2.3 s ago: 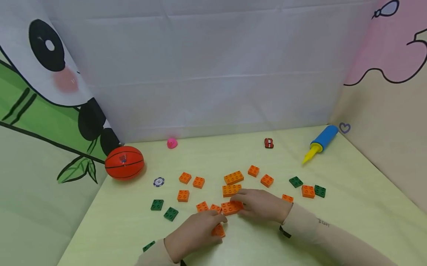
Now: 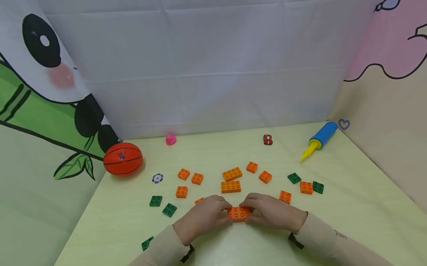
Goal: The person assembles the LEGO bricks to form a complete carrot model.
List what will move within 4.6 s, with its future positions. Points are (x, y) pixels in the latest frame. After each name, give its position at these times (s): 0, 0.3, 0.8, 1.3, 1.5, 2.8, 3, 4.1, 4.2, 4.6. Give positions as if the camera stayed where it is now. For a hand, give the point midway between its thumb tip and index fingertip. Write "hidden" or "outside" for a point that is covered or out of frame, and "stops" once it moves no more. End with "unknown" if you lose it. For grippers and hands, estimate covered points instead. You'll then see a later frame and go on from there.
long light-orange brick: (231, 187) (231, 187) (231, 187) (230, 187) (236, 188) (254, 205) stops
left hand: (226, 216) (227, 215) (228, 213) (226, 212) (226, 211) (230, 209) (230, 209) (230, 183) (230, 178) (230, 173)
right hand: (236, 214) (236, 213) (233, 208) (225, 187) (229, 188) (242, 204) stops

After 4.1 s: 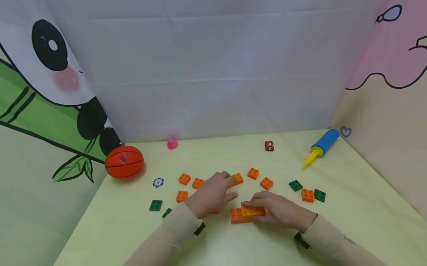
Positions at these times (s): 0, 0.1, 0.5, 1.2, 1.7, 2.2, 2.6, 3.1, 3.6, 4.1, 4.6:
long light-orange brick: (236, 179) (236, 180) (237, 179) (227, 195) (225, 213) (230, 211) stops
left hand: (231, 188) (231, 183) (231, 178) (225, 195) (225, 213) (229, 209) stops
right hand: (241, 211) (241, 212) (241, 211) (241, 210) (241, 209) (240, 209) (239, 209) (239, 209) (268, 194) (275, 198) (272, 202)

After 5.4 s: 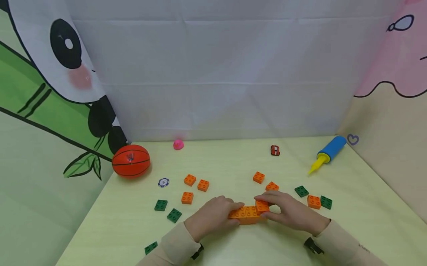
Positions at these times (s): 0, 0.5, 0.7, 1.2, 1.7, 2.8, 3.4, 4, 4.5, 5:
small orange square brick: (258, 177) (258, 177) (258, 177) (258, 177) (258, 177) (257, 179) (258, 181) (253, 198) (253, 206) (254, 207)
right hand: (251, 206) (254, 208) (253, 209) (252, 209) (252, 208) (252, 183) (251, 183) (248, 200) (247, 208) (247, 207)

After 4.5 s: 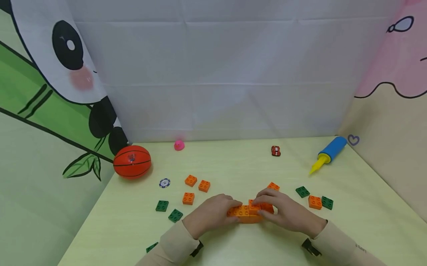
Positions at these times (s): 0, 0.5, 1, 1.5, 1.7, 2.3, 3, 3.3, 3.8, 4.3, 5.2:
small orange square brick: hidden hidden hidden hidden hidden (221, 206) (227, 193) (236, 201) (241, 204) stops
left hand: (235, 212) (235, 212) (235, 212) (235, 212) (235, 212) (218, 204) (224, 193) (233, 201) (237, 203) (238, 203) (210, 212)

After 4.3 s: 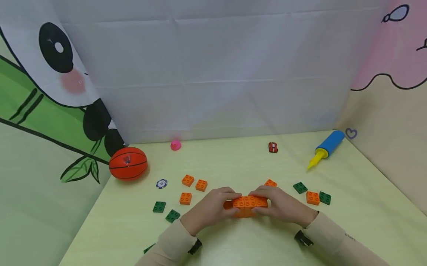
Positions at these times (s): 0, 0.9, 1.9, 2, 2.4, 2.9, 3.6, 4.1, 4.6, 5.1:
small orange square brick: hidden (205, 212) (227, 202) stops
small orange square brick: (185, 199) (185, 199) (185, 199) (185, 199) (185, 199) (185, 199) (186, 199) (188, 201) (220, 193) (231, 198)
left hand: (235, 202) (208, 211) (224, 202) (224, 202) (226, 201) (226, 202) (186, 199) (185, 202) (216, 194) (228, 198)

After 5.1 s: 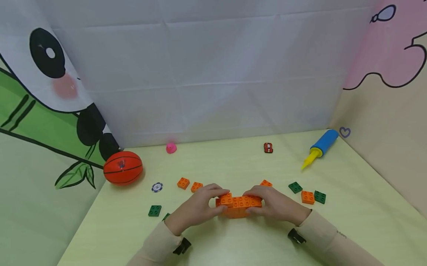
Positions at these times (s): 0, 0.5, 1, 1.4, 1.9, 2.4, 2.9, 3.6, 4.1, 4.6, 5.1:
small orange square brick: (196, 187) (196, 187) (196, 187) (197, 188) (198, 191) (223, 188) (238, 197) stops
small orange square brick: (308, 197) (308, 197) (308, 197) (308, 197) (308, 197) (308, 197) (308, 197) (308, 197) (308, 197) (307, 195) (289, 191)
left hand: (223, 200) (223, 200) (223, 201) (196, 187) (194, 192) (220, 187) (235, 197) (235, 200) (227, 198) stops
right hand: (238, 203) (237, 203) (238, 203) (238, 202) (240, 204) (240, 204) (240, 204) (240, 204) (240, 204) (288, 190) (280, 193)

